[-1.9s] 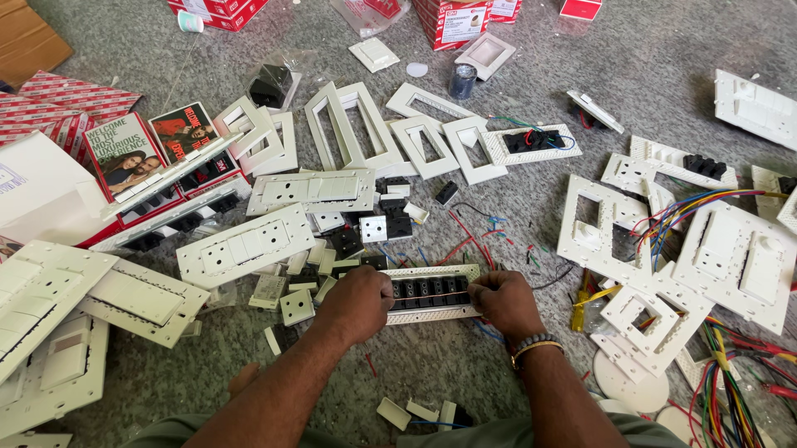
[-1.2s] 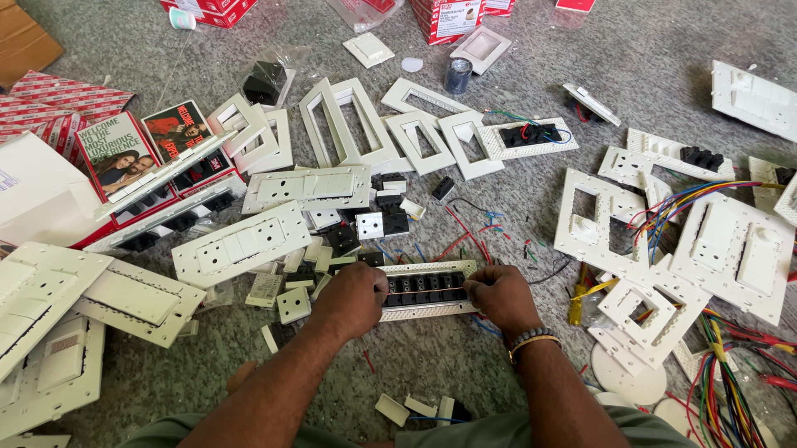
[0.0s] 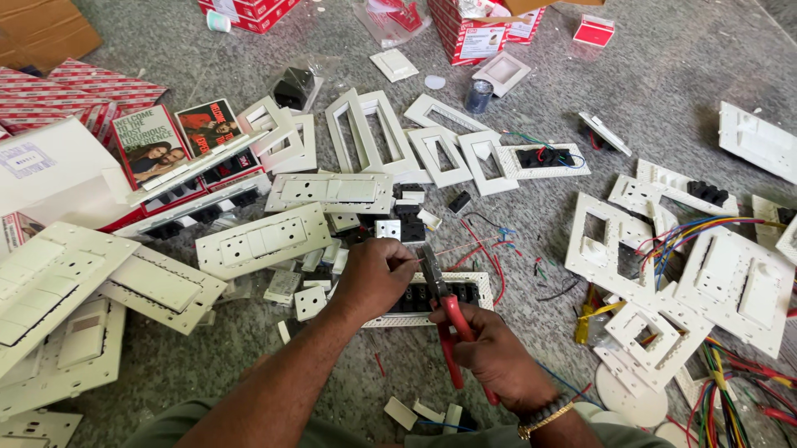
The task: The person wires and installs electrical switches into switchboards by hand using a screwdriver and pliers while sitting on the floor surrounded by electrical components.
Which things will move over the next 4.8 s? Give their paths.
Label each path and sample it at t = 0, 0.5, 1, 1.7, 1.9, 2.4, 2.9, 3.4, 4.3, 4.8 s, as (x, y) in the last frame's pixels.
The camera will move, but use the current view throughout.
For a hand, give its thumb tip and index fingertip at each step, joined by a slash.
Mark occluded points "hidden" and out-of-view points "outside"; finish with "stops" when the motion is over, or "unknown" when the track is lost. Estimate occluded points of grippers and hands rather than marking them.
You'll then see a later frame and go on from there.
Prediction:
white switchboard with a row of black switches: (430, 299) (430, 299) (430, 299) (430, 299) (430, 299) (430, 299) (419, 295) (404, 297) stops
red-handled pliers: (448, 311) (451, 310) (433, 324) (441, 377) stops
yellow-handled screwdriver: (584, 320) (584, 320) (584, 320) (584, 320) (584, 320) (584, 320) (515, 305) (422, 286) stops
bare copper wire: (433, 253) (437, 263) (432, 261) (440, 280) (451, 283) (421, 262) (379, 260) (382, 274) (387, 300) (385, 300)
long red insulated wire: hidden hidden (369, 321) (350, 388) stops
left hand: (415, 263)/(411, 264) (423, 272)/(419, 274) (413, 282)/(407, 280) (445, 280)/(444, 282) (451, 282)/(451, 288) (420, 273)/(417, 276) (385, 279)/(382, 284) (362, 290)/(359, 281) (347, 304)/(342, 296) (348, 295)/(345, 290)
right hand: (458, 354)/(436, 324) (452, 352)/(446, 337) (456, 356)/(453, 351) (442, 316)/(442, 307) (455, 299)/(449, 305) (507, 301)/(517, 310) (533, 313)/(538, 312) (435, 283)/(437, 262) (432, 280)/(441, 261) (416, 291)/(429, 269)

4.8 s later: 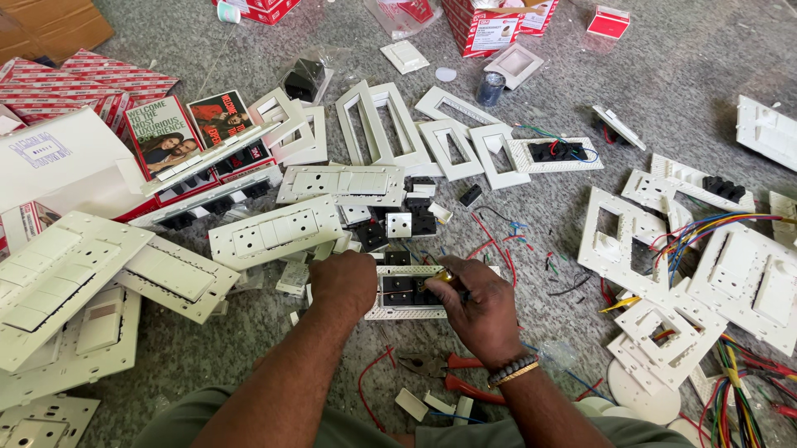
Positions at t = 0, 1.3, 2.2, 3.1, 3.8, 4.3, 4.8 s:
yellow-handled screwdriver: (441, 276) (444, 276) (437, 275) (437, 275) (434, 282) (458, 271) (456, 272)
left hand: (360, 288)/(356, 283) (365, 298)/(362, 284) (359, 289)/(360, 279) (358, 297)/(360, 291) (360, 295)/(362, 287) (365, 293)/(369, 288) (372, 296)/(376, 293)
right hand: (431, 285)/(443, 262) (436, 283)/(439, 256) (438, 285)/(428, 254) (442, 282)/(437, 251) (434, 292)/(422, 263) (463, 273)/(461, 237) (442, 281)/(450, 256)

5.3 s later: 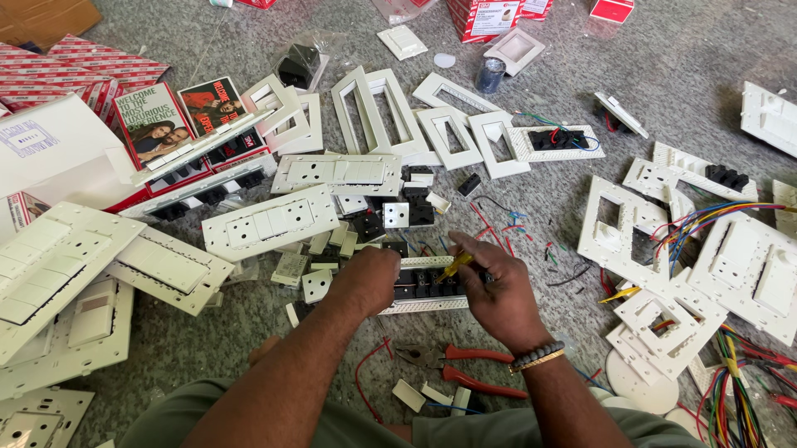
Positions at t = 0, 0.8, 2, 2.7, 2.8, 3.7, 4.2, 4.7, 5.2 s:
white switchboard with a row of black switches: (422, 284) (442, 285) (436, 284) (434, 282) (434, 283) (435, 284) stops
yellow-handled screwdriver: (455, 265) (523, 329) (495, 264) (483, 267) (485, 264) (489, 262) stops
left hand: (379, 287)/(386, 281) (379, 297)/(381, 286) (381, 297)/(378, 285) (381, 297)/(378, 284) (381, 298)/(379, 285) (380, 296)/(383, 287) (382, 294)/(386, 286) (386, 294)/(387, 287) (398, 299)/(389, 296)
right hand: (462, 272)/(450, 234) (518, 295)/(519, 282) (497, 259)/(505, 245) (486, 273)/(481, 244) (495, 270)/(490, 234) (497, 268)/(495, 234) (499, 266)/(496, 233) stops

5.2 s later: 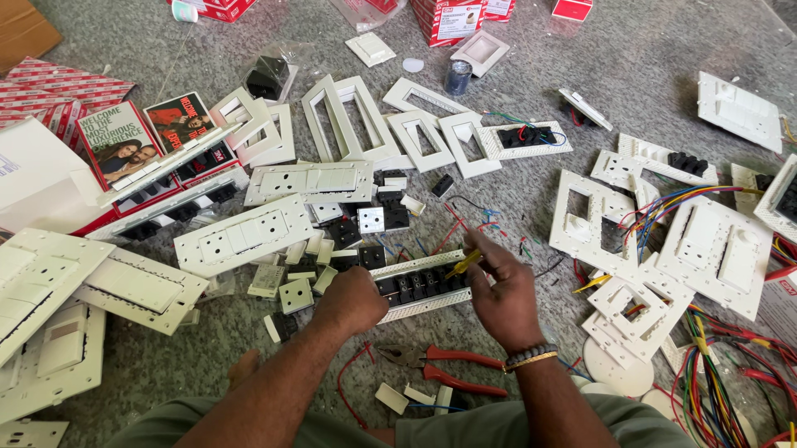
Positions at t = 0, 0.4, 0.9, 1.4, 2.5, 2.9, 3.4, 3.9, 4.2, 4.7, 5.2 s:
white switchboard with a row of black switches: (417, 286) (422, 284) (412, 281) (411, 278) (412, 278) (403, 275) (401, 275) (388, 285) (382, 277) (395, 247) (393, 250)
yellow-handled screwdriver: (463, 264) (508, 268) (487, 286) (459, 252) (488, 307) (470, 315) (472, 317) (468, 333) (462, 326) (452, 314) (452, 332)
bare copper wire: (390, 295) (391, 295) (376, 282) (382, 282) (384, 283) hidden hidden hidden hidden hidden hidden
small white square socket module: (295, 295) (295, 295) (295, 295) (295, 295) (295, 295) (293, 297) (291, 293) (281, 304) (269, 304) stops
left hand: (375, 305)/(366, 302) (383, 305)/(369, 300) (376, 291)/(359, 290) (381, 295)/(365, 294) (384, 314)/(370, 289) (371, 302)/(364, 268) (366, 273)/(337, 250) (356, 274)/(325, 274) (349, 255)/(333, 252) (383, 236)/(374, 185) (380, 225)/(379, 195)
right hand: (468, 267)/(469, 231) (505, 253)/(498, 233) (485, 300)/(480, 294) (461, 250)/(460, 235) (489, 285)/(484, 269) (474, 300)/(468, 281) (471, 299)/(456, 282) (458, 306)/(445, 284) (450, 303)/(443, 289) (439, 280)/(433, 286) (428, 279)/(422, 297)

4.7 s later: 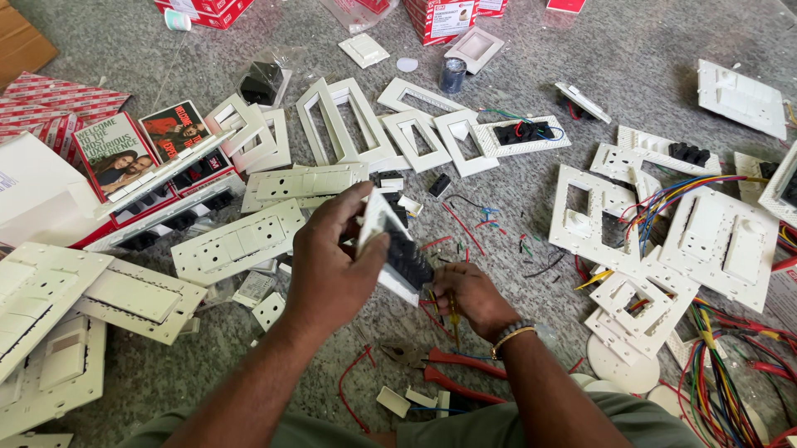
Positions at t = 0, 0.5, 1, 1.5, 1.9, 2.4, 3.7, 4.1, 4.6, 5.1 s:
white switchboard with a row of black switches: (394, 249) (392, 252) (380, 250) (363, 261) (375, 271) (380, 276) (372, 244) (375, 248) (376, 261) (390, 257)
yellow-handled screwdriver: (453, 315) (454, 333) (463, 338) (511, 318) (460, 280) (457, 284) hidden hidden hidden (466, 301)
left hand: (379, 238)/(369, 188) (376, 227)/(375, 197) (371, 228)/(367, 219) (312, 211)/(293, 207) (330, 223)/(339, 222) (338, 230)/(349, 231) (321, 207)/(330, 201) (327, 209)/(338, 202) (326, 209)/(336, 204) (347, 207)/(362, 201)
right hand: (440, 281)/(434, 287) (429, 280)/(424, 299) (429, 280)/(426, 300) (450, 264)/(449, 277) (430, 311)/(428, 282) (423, 316)/(424, 290) (446, 290)/(449, 294) (438, 285)/(443, 293) (419, 292)/(438, 281) (438, 283)/(428, 264)

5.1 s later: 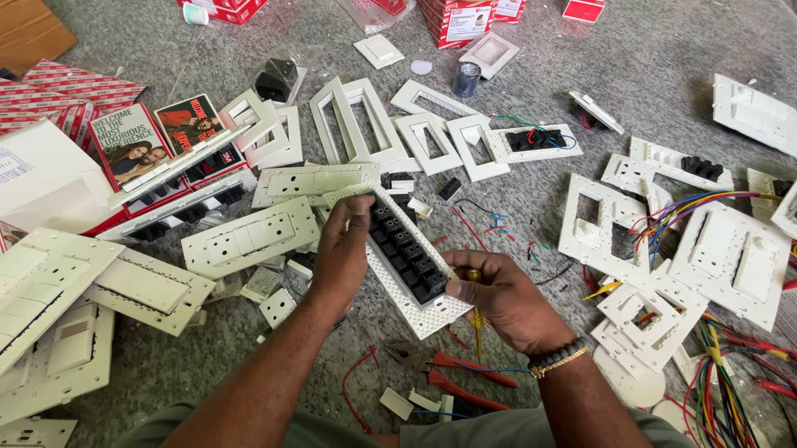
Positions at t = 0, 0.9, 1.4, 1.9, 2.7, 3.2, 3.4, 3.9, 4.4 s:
white switchboard with a row of black switches: (400, 258) (399, 290) (403, 301) (404, 301) (404, 307) (401, 311) (402, 312) (398, 306) (401, 313)
yellow-handled screwdriver: (476, 305) (495, 244) (459, 271) (453, 272) (462, 267) (452, 271) (451, 283) (448, 265) (445, 278)
left hand: (358, 206)/(373, 200) (392, 248)/(397, 254) (405, 257)/(409, 266) (405, 257)/(407, 267) (409, 261)/(410, 272) (412, 269)/(410, 268) (410, 267)/(409, 267) (405, 263)/(404, 264) (410, 271)/(406, 271)
right hand: (448, 286)/(438, 266) (495, 255)/(493, 221) (469, 267)/(469, 227) (462, 271)/(464, 237) (470, 264)/(473, 233) (472, 260)/(463, 226) (471, 251)/(461, 232) (460, 265)/(456, 227) (469, 264)/(457, 227)

